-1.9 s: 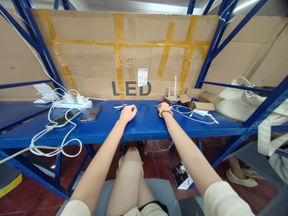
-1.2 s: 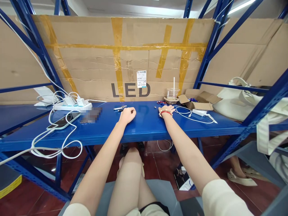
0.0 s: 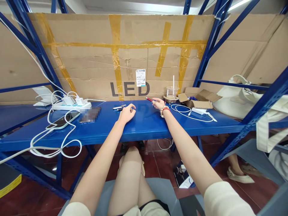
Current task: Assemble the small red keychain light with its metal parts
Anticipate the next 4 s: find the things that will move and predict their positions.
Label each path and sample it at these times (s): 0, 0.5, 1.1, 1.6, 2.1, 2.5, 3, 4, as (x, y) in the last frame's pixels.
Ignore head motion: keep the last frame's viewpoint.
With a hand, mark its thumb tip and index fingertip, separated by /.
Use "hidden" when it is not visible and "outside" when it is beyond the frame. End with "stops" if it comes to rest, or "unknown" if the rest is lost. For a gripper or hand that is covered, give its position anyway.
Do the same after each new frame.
red keychain light body: (150, 100) (137, 111) (133, 107) (134, 109) (133, 102) (139, 105) (142, 105) (142, 106)
silver button battery: hidden hidden hidden (141, 111) (141, 111) (142, 105) (144, 98) (140, 102)
left hand: (134, 110)/(136, 109) (138, 113)/(138, 110) (134, 109)/(136, 106) (134, 112)/(137, 112) (133, 104)/(134, 104) (141, 106)/(140, 106) (143, 105)/(142, 107) (142, 106)/(142, 108)
right hand: (153, 101)/(152, 99) (140, 112)/(139, 108) (143, 111)/(141, 108) (143, 110)/(141, 107) (140, 112)/(140, 110) (140, 108)/(140, 109) (143, 100)/(144, 101) (142, 105)/(142, 106)

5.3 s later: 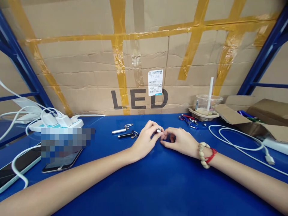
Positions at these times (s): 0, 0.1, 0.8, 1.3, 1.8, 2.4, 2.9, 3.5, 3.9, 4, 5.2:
red keychain light body: (158, 131) (158, 132) (160, 133) (161, 132) (161, 134) (163, 135) (165, 136) (164, 137) (163, 137) (164, 136) (176, 158)
left hand: (162, 131)/(165, 134) (161, 132)/(165, 134) (164, 134)/(164, 138) (163, 134)/(166, 136) (163, 134)/(166, 137) (167, 136)/(170, 138) (167, 138)/(171, 138) (168, 139)/(168, 140) (168, 139)/(166, 141) (168, 139)/(165, 141) (181, 165)/(177, 163)
right hand: (162, 141)/(163, 140) (162, 141)/(163, 141) (164, 130)/(164, 132) (178, 115)/(176, 112) (185, 125)/(183, 122) (189, 124)/(187, 122) (198, 126)/(198, 126) (201, 126)/(196, 124) (172, 129)/(165, 119) (171, 132)/(163, 120) (177, 130)/(175, 127)

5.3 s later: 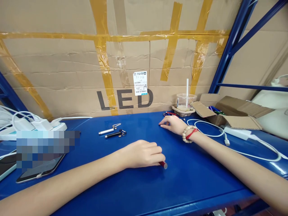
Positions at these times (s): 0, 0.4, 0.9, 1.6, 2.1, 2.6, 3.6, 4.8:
red keychain light body: (163, 164) (151, 136) (152, 135) (152, 137) (153, 137) (150, 134) (132, 124) (141, 129)
red end cap with keychain clip: hidden hidden hidden hidden hidden (166, 121) (146, 127) (149, 134)
silver button battery: (160, 125) (155, 129) hidden hidden hidden hidden hidden hidden
left hand: (163, 162)/(159, 161) (156, 139)/(156, 138) (155, 137)/(154, 139) (156, 138)/(154, 141) (157, 139)/(155, 141) (155, 136)/(152, 139) (141, 123)/(138, 127) (149, 130)/(145, 132)
right hand: (162, 125)/(159, 125) (154, 131)/(152, 130) (166, 116)/(165, 116) (171, 107)/(172, 107) (163, 121)/(164, 115) (159, 124)/(158, 123) (149, 123)/(146, 120) (143, 138)/(140, 130)

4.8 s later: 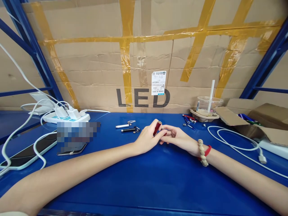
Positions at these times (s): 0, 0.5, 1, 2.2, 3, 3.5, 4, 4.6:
red end cap with keychain clip: (165, 134) (165, 136) (164, 133) (162, 131) (161, 127) (159, 128) (163, 127) (163, 131)
left hand: (166, 130)/(161, 132) (164, 128)/(157, 130) (160, 125)/(157, 128) (160, 128)/(160, 128) (166, 132)/(158, 127) stops
right hand: (159, 137)/(155, 129) (163, 130)/(157, 124) (159, 135)/(155, 132) (161, 135)/(161, 140) (166, 127)/(160, 128) (164, 130)/(158, 129) (166, 126)/(161, 127) (164, 127)/(162, 130)

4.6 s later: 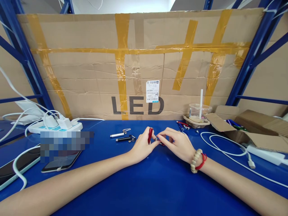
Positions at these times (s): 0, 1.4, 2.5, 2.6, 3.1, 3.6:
red keychain light body: (150, 135) (152, 137) (152, 138) (153, 138) (153, 137) (155, 140)
right hand: (160, 136)/(158, 138) (159, 138)/(159, 144) (158, 140)/(158, 144) (158, 140)/(158, 144) (158, 141)/(156, 140) (156, 143)/(158, 143)

